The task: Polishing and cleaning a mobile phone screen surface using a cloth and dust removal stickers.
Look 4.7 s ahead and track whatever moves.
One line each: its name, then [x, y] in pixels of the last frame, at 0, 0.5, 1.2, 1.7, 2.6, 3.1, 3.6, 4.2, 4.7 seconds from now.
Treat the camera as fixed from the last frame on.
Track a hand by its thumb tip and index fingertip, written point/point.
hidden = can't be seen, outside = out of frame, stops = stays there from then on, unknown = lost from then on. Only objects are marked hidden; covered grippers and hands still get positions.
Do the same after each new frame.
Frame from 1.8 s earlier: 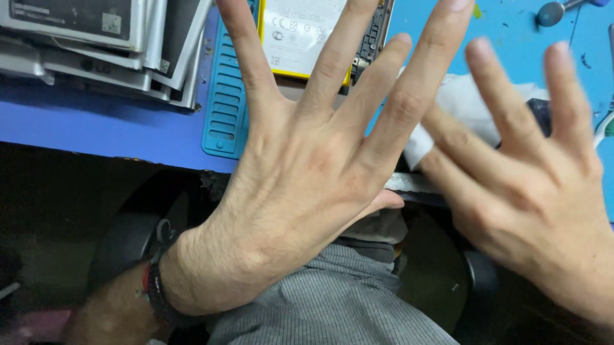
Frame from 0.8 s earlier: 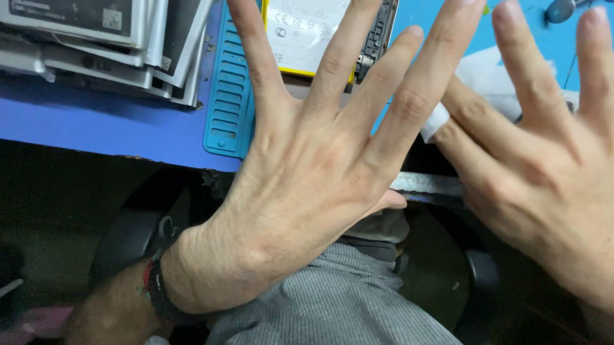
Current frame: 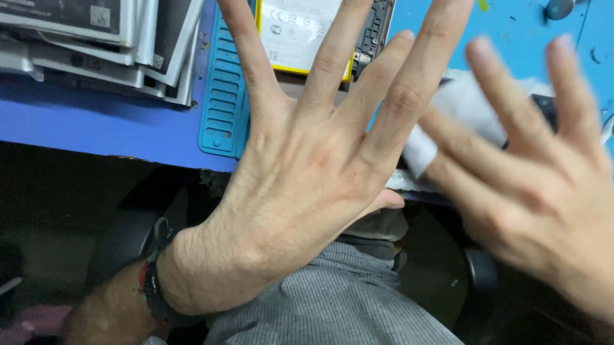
white cleaning cloth: [462, 111] [453, 134] [479, 86] [500, 82] [534, 108] [575, 118] [594, 327] [429, 274] [439, 273]
left hand: [398, 203]/[453, 20] [403, 195]/[460, 16] [402, 200]/[453, 5] [406, 200]/[449, 14] [406, 202]/[456, 20] [410, 198]/[469, 26] [489, 271]/[520, 174] [426, 274]/[404, 267] [395, 258]/[434, 247]
right hand: [443, 163]/[403, 126] [443, 185]/[408, 164] [454, 130]/[450, 131] [493, 128]/[454, 95] [527, 173]/[473, 94] [551, 183]/[535, 121] [590, 341]/[545, 305] [443, 269]/[418, 265] [457, 268]/[445, 256]

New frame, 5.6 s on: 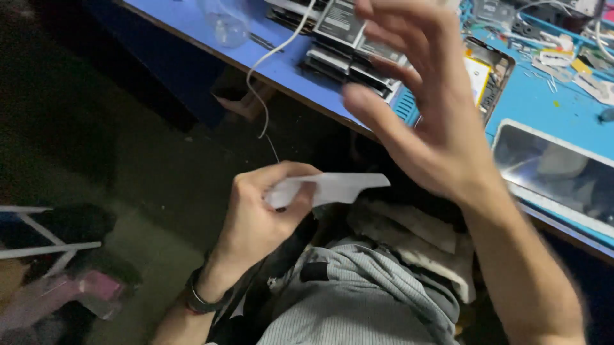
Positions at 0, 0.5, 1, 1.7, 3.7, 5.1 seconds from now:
white cleaning cloth: [328, 188] [213, 118] [223, 130] [218, 128] [225, 130] [530, 253]
clear spray bottle: [227, 23] [171, 44] [254, 193] [259, 190] [191, 45] hidden
left hand: [314, 187]/[321, 176] [195, 128]/[200, 131] [204, 139]/[217, 124] [199, 138]/[214, 124] [209, 138]/[217, 125] [528, 252]/[540, 227]
right hand: [347, 99]/[378, 17] outside/[227, 3] [250, 176]/[257, 180] [261, 180]/[253, 153] [225, 87]/[233, 61] [524, 279]/[518, 254]

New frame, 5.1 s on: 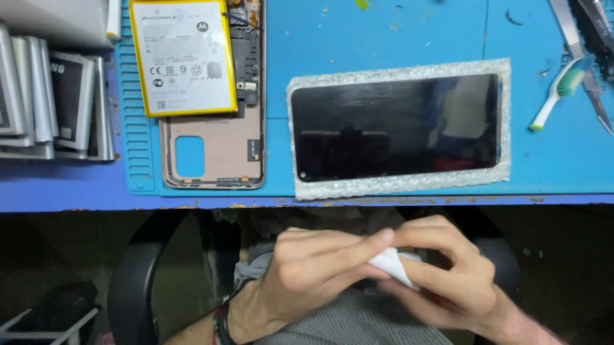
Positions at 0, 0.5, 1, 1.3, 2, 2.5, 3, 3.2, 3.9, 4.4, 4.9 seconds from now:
white cleaning cloth: [391, 265] [409, 295] [398, 290] [383, 311] [548, 111] [446, 107] [397, 117] [409, 109] [376, 103] [401, 96] [402, 93]
left hand: [385, 271]/[389, 235] [385, 294]/[396, 277] [389, 305]/[387, 278] [373, 303]/[371, 320] [346, 225]/[311, 81] [325, 197]/[298, 35] [314, 197]/[272, 38] [328, 185]/[286, 18] [332, 183]/[288, 10] [334, 193]/[294, 27] [339, 185]/[298, 12]
right hand: [393, 300]/[386, 259] [406, 311]/[400, 299] [411, 302]/[406, 297] [460, 331]/[398, 326] [541, 143]/[520, 111] [454, 152]/[419, 121] [411, 155]/[373, 128] [426, 151]/[379, 122] [408, 133]/[368, 113] [422, 131]/[381, 109] [413, 130]/[377, 109]

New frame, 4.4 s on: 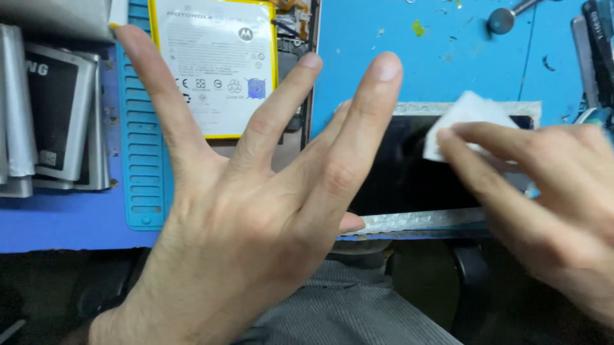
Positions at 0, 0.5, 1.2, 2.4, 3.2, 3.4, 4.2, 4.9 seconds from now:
white cleaning cloth: [467, 125] [474, 123] [412, 119] [408, 113] [428, 115] [417, 114] [416, 120] [411, 135]
left hand: [378, 219]/[410, 48] [383, 210]/[419, 31] [383, 205]/[409, 20] [379, 197]/[395, 6] [381, 208]/[396, 26] [380, 209]/[395, 28] [380, 218]/[382, 68] [378, 222]/[393, 81]
right hand: [487, 163]/[441, 135] [485, 164]/[439, 136] [422, 178]/[387, 140] [421, 170]/[384, 127] [438, 163]/[407, 125] [421, 154]/[398, 123] [409, 160]/[386, 128] [427, 177]/[397, 142]

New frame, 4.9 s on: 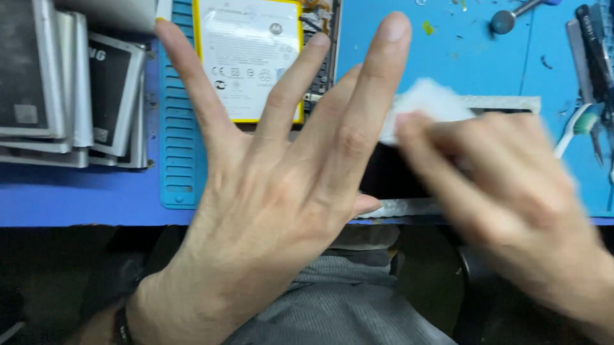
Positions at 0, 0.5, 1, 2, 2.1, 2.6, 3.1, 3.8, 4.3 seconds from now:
white cleaning cloth: [425, 107] [447, 105] [463, 100] [465, 99] [502, 103] [466, 116] [454, 92] [450, 88] [443, 85]
left hand: [391, 196]/[418, 42] [398, 181]/[401, 34] [392, 184]/[391, 32] [381, 208]/[386, 56] [379, 211]/[387, 53] [367, 213]/[381, 53] [368, 215]/[376, 63] [362, 195]/[342, 38] [362, 192]/[342, 38]
right hand: [440, 146]/[412, 115] [440, 139]/[413, 114] [463, 132]/[427, 105] [481, 131]/[456, 104] [508, 137]/[489, 106] [488, 164]/[464, 127] [458, 133]/[442, 106] [437, 132]/[414, 101] [427, 132]/[402, 104]

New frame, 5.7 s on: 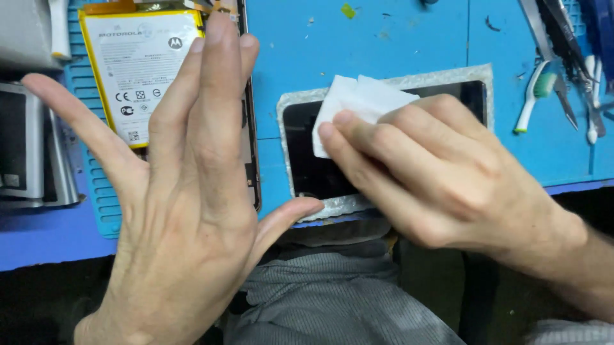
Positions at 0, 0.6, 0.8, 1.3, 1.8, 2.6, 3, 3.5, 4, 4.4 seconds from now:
white cleaning cloth: [360, 108] [430, 77] [434, 80] [448, 79] [484, 85] [470, 93] [359, 119] [351, 106] [435, 124] [492, 119]
left hand: [330, 225]/[288, 105] [334, 230]/[291, 119] [331, 228]/[287, 122] [332, 222]/[296, 120] [336, 226]/[305, 129] [326, 236]/[286, 154] [313, 236]/[266, 157] [308, 244]/[258, 168] [312, 234]/[265, 161] [310, 242]/[267, 174]
right hand: [386, 148]/[362, 123] [455, 117]/[423, 87] [450, 112]/[418, 91] [458, 110]/[428, 89] [483, 124]/[447, 99] [467, 152]/[424, 114] [373, 168]/[343, 142] [367, 159]/[344, 135] [442, 161]/[398, 136] [516, 165]/[453, 130]

